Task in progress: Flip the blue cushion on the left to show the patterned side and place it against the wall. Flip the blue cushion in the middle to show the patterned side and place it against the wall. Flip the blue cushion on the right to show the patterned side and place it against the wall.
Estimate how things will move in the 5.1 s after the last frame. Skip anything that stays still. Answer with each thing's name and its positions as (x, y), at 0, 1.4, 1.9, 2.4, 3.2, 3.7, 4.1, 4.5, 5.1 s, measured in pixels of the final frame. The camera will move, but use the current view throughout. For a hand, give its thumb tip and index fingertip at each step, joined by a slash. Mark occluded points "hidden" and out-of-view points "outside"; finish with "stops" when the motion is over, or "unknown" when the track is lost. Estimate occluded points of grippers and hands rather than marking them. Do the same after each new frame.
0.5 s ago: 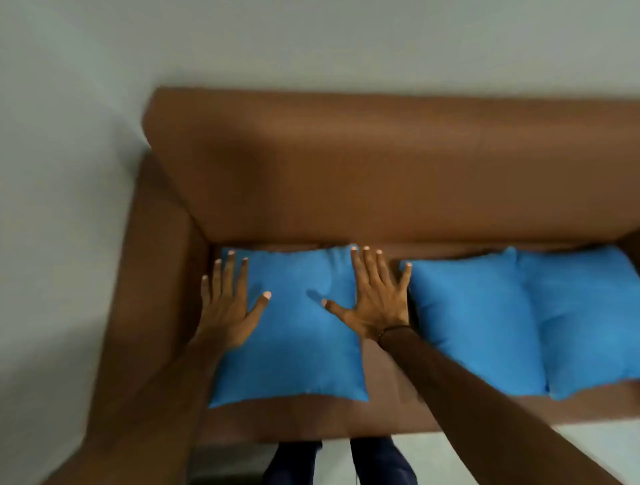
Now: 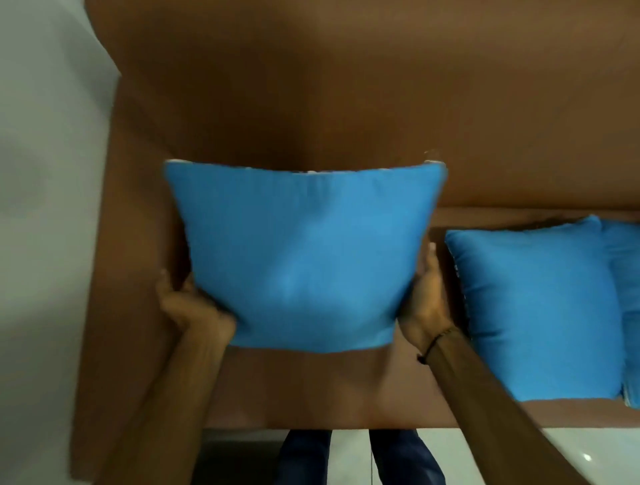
blue cushion with patterned side: (305, 255) (256, 166) (228, 183) (206, 196) stops
blue cushion with patterned side: (540, 310) (540, 310) (540, 310) (554, 317) (489, 314) (498, 240) (460, 175) (459, 173) (390, 177)
blue cushion with patterned side: (628, 305) (628, 305) (628, 305) (628, 305) (628, 305) (628, 305) (628, 305) (628, 305) (588, 289)
left hand: (187, 260)/(217, 249) (142, 222)/(176, 207) unknown
right hand: (416, 238)/(382, 245) (259, 152)/(313, 111) unknown

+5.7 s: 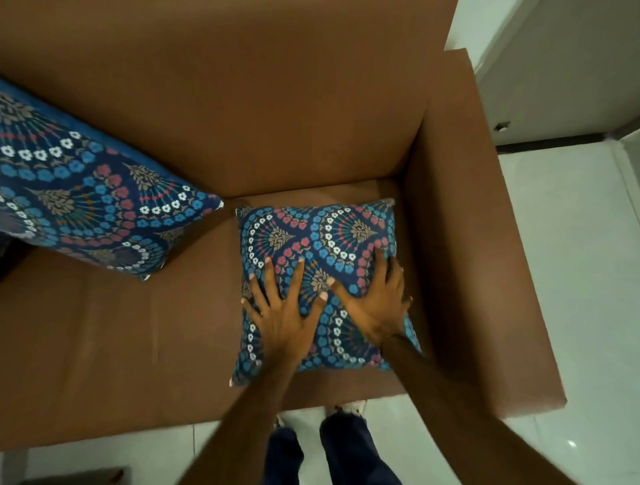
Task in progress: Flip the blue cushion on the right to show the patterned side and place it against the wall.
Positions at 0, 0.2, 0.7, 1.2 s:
blue cushion with patterned side: (320, 285) (320, 290) (330, 196) (300, 153)
left hand: (323, 302)/(300, 271) (306, 280)/(269, 269) (232, 211)/(264, 211) (234, 193)/(268, 208)
right hand: (330, 287)/(377, 256) (343, 281)/(376, 254) (376, 152)/(399, 155) (326, 118)/(367, 88)

